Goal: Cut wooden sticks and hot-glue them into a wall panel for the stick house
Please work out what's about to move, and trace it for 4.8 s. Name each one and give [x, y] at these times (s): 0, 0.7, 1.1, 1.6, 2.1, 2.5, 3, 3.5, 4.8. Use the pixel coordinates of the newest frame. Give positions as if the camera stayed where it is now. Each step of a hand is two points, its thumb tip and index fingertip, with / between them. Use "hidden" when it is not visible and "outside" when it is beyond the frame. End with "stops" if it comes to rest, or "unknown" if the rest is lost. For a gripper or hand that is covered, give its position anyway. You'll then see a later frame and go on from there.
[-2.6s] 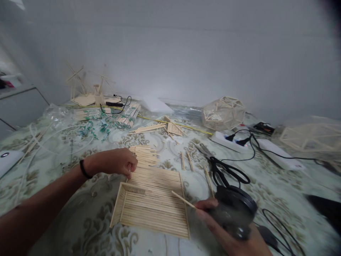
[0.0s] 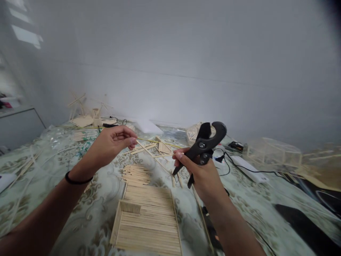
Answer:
black pipe cutter: [204, 146] [168, 158] [193, 149] [233, 142] [205, 145] [188, 148] [198, 153] [173, 172] [169, 159]
short wooden stick: [167, 156] [151, 182] [156, 176] [159, 165] [165, 170] [163, 171] [158, 168] [155, 186] hidden
long wooden stick: [155, 159] [154, 168] [172, 150] [195, 150] [177, 155] [171, 159] [167, 154] [181, 166] [165, 155]
left hand: [136, 139]/[135, 140] [153, 144]/[152, 141] [166, 173]/[158, 181] [164, 173]/[154, 175] [170, 175]/[166, 179] [172, 173]/[167, 175] [168, 170]/[163, 176] [168, 188]/[162, 196] [149, 164]/[150, 160]
right hand: [175, 151]/[175, 153] [149, 166]/[152, 172] [165, 152]/[167, 155] [194, 142]/[198, 147] [176, 147]/[178, 151] [163, 155]/[171, 165] [175, 156]/[176, 159] [176, 166]/[168, 156] [171, 164]/[171, 163]

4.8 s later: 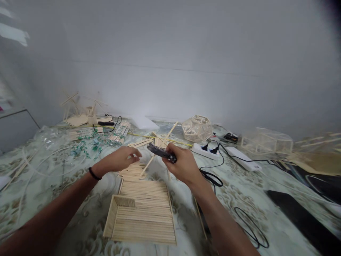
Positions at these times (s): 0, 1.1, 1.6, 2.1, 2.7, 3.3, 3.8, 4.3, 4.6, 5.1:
black pipe cutter: [163, 153] [181, 142] [179, 140] [168, 143] [162, 146] [172, 142] [170, 143] [178, 150] [164, 162] [162, 163]
short wooden stick: hidden [141, 168] [145, 172] [145, 169] [143, 171] [149, 164] [148, 166] [149, 163] [147, 175] [145, 177]
long wooden stick: [159, 149] [157, 149] [157, 155] [150, 163] [148, 163] [153, 160] [152, 161] [153, 159] [153, 169] [150, 173]
left hand: [143, 160]/[145, 155] [147, 167]/[154, 150] [150, 174]/[158, 166] [153, 166]/[155, 152] [152, 165]/[154, 147] [155, 163]/[155, 171] [157, 163]/[156, 170] [153, 167]/[154, 174] [154, 175]/[154, 183] [155, 177]/[151, 185]
right hand: [164, 158]/[165, 156] [161, 147]/[160, 152] [159, 145]/[160, 148] [150, 151]/[152, 149] [147, 154]/[151, 160] [152, 149]/[157, 155] [150, 149]/[156, 156] [172, 151]/[168, 145] [168, 159]/[159, 150] [163, 155]/[164, 161]

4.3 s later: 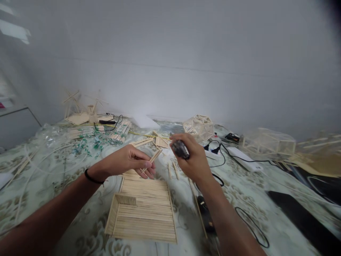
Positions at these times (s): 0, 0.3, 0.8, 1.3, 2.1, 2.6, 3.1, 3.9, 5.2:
black pipe cutter: [180, 149] [166, 161] [163, 162] [187, 137] [190, 135] [187, 137] stops
short wooden stick: [150, 161] [148, 174] [147, 175] hidden hidden hidden hidden hidden [153, 160]
long wooden stick: [155, 157] [154, 168] [151, 171] [139, 159] hidden hidden hidden hidden hidden
long wooden stick: hidden hidden hidden hidden [139, 145] [136, 145] [135, 141] [137, 141] [171, 140]
left hand: [155, 165]/[155, 173] [156, 173]/[156, 181] [156, 175]/[152, 184] [140, 161]/[140, 158] [127, 151]/[128, 146] [126, 150]/[125, 145] [125, 146]/[124, 142] [129, 144]/[128, 139] [160, 160]/[158, 163]
right hand: [173, 150]/[170, 144] [170, 158]/[160, 149] [164, 154]/[166, 159] [179, 140]/[190, 157] [178, 139]/[191, 155] [176, 140]/[187, 156] [174, 141]/[187, 156] [172, 142]/[183, 157] [163, 142]/[166, 147]

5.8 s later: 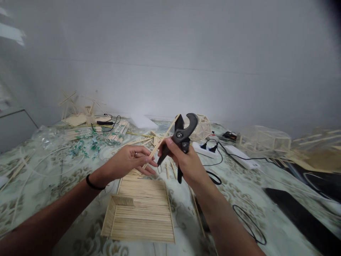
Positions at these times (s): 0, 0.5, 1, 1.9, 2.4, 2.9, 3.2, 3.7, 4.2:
black pipe cutter: [181, 137] [165, 160] [160, 158] [148, 164] [177, 141] [165, 145] [166, 152] [180, 170] [194, 208]
short wooden stick: [149, 159] [144, 173] [142, 172] [142, 174] [141, 171] [137, 170] [138, 176] [140, 192] [156, 219]
long wooden stick: [163, 140] [169, 152] [166, 151] [146, 158] [157, 149] [145, 166] [148, 159] [152, 177] [164, 204]
left hand: [156, 158]/[152, 162] [153, 172]/[150, 174] [150, 171]/[146, 174] [144, 178]/[157, 153] [147, 174]/[157, 161] [146, 163]/[144, 162] [141, 174]/[137, 180] [140, 203]/[144, 202] [158, 234]/[160, 232]
right hand: [165, 137]/[162, 147] [166, 157]/[159, 148] [164, 158]/[160, 157] [152, 167]/[148, 162] [158, 142]/[155, 150] [145, 153]/[151, 160] [131, 166]/[135, 166] [138, 186]/[140, 184] [152, 221]/[155, 213]

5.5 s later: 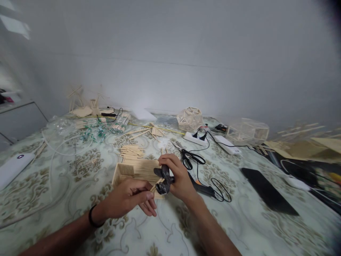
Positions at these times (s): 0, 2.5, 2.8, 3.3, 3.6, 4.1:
black pipe cutter: [164, 179] [239, 205] [239, 205] [236, 205] [236, 204] [239, 203]
short wooden stick: [151, 191] [86, 168] [81, 167] [97, 182] [108, 193] [132, 217]
long wooden stick: [158, 183] [91, 165] [87, 167] hidden hidden hidden
left hand: [155, 193]/[152, 205] [87, 178]/[81, 185] [84, 172]/[80, 177] unknown
right hand: [161, 173]/[158, 168] [233, 209]/[238, 199] [236, 209]/[243, 198] [236, 210]/[242, 199] [236, 210]/[241, 199] [206, 209]/[199, 200]

